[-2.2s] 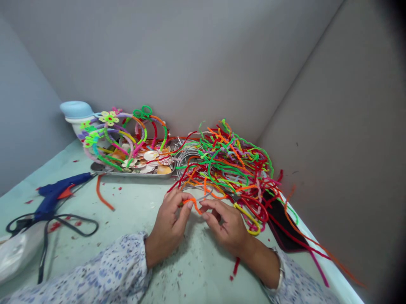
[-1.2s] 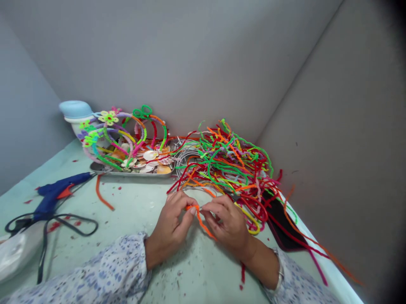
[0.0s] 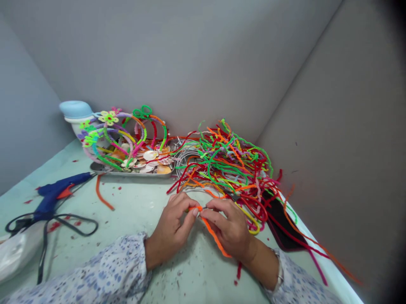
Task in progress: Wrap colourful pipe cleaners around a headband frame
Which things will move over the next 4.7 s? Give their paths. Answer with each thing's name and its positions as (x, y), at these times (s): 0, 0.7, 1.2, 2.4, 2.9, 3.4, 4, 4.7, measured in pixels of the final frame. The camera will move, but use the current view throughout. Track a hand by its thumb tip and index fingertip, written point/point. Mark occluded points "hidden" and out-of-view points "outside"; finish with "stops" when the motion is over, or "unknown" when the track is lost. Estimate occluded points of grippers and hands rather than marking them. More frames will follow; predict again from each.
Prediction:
orange pipe cleaner: (210, 228) (211, 229) (227, 237) (231, 207) (226, 198) (220, 197) (214, 195) (211, 182)
left hand: (197, 209)/(201, 214) (197, 209)/(201, 213) (198, 210)/(202, 213) (198, 212)/(202, 213) (198, 213)/(199, 214) (199, 216)/(198, 216) (200, 218)/(198, 220) (194, 209)/(199, 211)
right hand: (209, 215)/(201, 214) (209, 218)/(201, 217) (210, 216)/(204, 215) (206, 210)/(204, 212) (205, 207)/(205, 216) (203, 208)/(209, 221) (203, 211)/(210, 223) (206, 211)/(203, 208)

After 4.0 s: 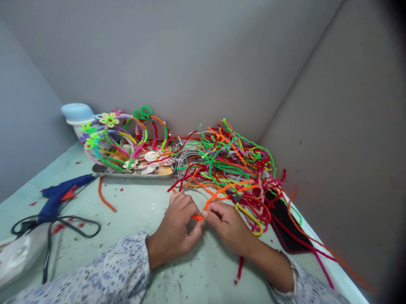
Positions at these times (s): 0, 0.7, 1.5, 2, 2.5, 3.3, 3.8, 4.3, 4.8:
orange pipe cleaner: (216, 196) (213, 183) (204, 190) (206, 193) (206, 194) (207, 195) (210, 197) (211, 196) (207, 199)
left hand: (201, 220)/(199, 222) (196, 211)/(200, 213) (197, 211)/(200, 212) (198, 212)/(201, 214) (198, 213)/(201, 213) (197, 212)/(201, 213) (199, 213)/(201, 214) (199, 212)/(201, 214) (198, 210)/(204, 209)
right hand: (205, 212)/(212, 224) (207, 212)/(205, 210) (207, 211)/(204, 209) (207, 212)/(204, 210) (205, 212)/(202, 211) (207, 207)/(203, 211) (206, 208)/(204, 216) (207, 208)/(206, 217) (218, 202)/(217, 199)

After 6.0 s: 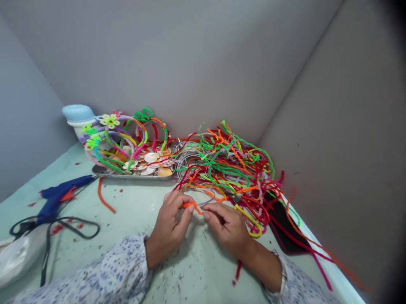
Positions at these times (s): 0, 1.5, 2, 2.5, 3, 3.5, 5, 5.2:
orange pipe cleaner: (198, 209) (204, 224) (216, 233) (232, 228) (231, 214) (224, 200) (207, 197) (206, 198)
left hand: (192, 206)/(196, 208) (196, 212)/(202, 217) (198, 212)/(201, 217) (198, 212)/(201, 217) (198, 214)/(202, 217) (199, 216)/(201, 219) (200, 221)/(198, 223) (200, 222)/(198, 224)
right hand: (206, 215)/(202, 210) (208, 216)/(202, 213) (210, 216)/(203, 215) (209, 216)/(205, 215) (207, 214)/(203, 214) (204, 212)/(205, 217) (205, 212)/(209, 222) (204, 212)/(208, 222)

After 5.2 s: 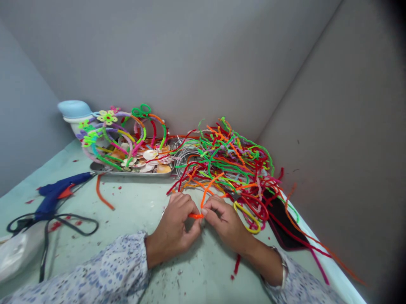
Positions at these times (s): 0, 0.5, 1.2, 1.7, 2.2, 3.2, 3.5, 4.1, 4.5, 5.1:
orange pipe cleaner: (205, 195) (201, 190) (202, 191) (200, 194) (201, 195) (202, 206) (202, 207) (204, 201) (200, 210) (195, 205)
left hand: (199, 218)/(197, 221) (195, 210)/(193, 214) (196, 209)/(199, 213) (196, 211)/(200, 214) (196, 210)/(199, 211) (196, 210)/(200, 211) (197, 210)/(200, 212) (197, 211)/(202, 210) (197, 212)/(201, 214) (190, 202)/(195, 206)
right hand: (203, 209)/(207, 219) (208, 209)/(208, 207) (204, 211)/(202, 209) (205, 209)/(202, 210) (204, 209)/(203, 209) (204, 208)/(204, 213) (205, 205)/(205, 214) (206, 206)/(206, 210) (203, 208)/(204, 210) (200, 222)/(200, 211)

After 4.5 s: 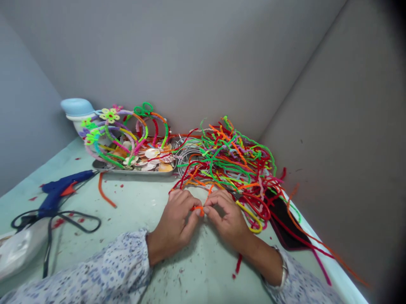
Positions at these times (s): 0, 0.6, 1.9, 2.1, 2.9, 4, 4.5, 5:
orange pipe cleaner: (202, 209) (197, 204) (203, 223) (208, 239) (232, 234) (222, 197) (216, 195) (214, 196)
left hand: (199, 210)/(203, 213) (193, 201)/(197, 205) (197, 207)/(203, 215) (197, 209)/(203, 215) (200, 209)/(204, 214) (198, 211)/(202, 211) (199, 215)/(202, 213) (199, 214)/(200, 214)
right hand: (205, 207)/(206, 209) (202, 221)/(203, 210) (207, 213)/(202, 212) (209, 214)/(203, 214) (211, 213)/(205, 213) (205, 208)/(205, 212) (205, 208)/(207, 216) (206, 205)/(209, 217)

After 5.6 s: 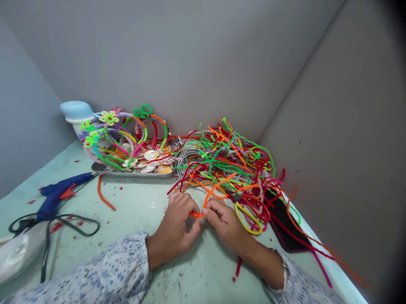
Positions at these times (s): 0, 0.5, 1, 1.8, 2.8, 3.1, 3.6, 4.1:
orange pipe cleaner: (210, 193) (206, 190) (212, 186) (214, 185) (209, 188) (208, 187) stops
left hand: (200, 216)/(199, 219) (196, 213)/(196, 216) (193, 205)/(198, 201) (195, 204)/(200, 202) (203, 216)/(205, 214) (200, 214)/(201, 213) (197, 212)/(201, 212) (197, 210)/(201, 213)
right hand: (204, 209)/(211, 220) (204, 211)/(203, 216) (210, 204)/(209, 209) (215, 202)/(216, 209) (209, 212)/(210, 217) (209, 210)/(209, 210) (206, 212)/(203, 211) (207, 211)/(203, 208)

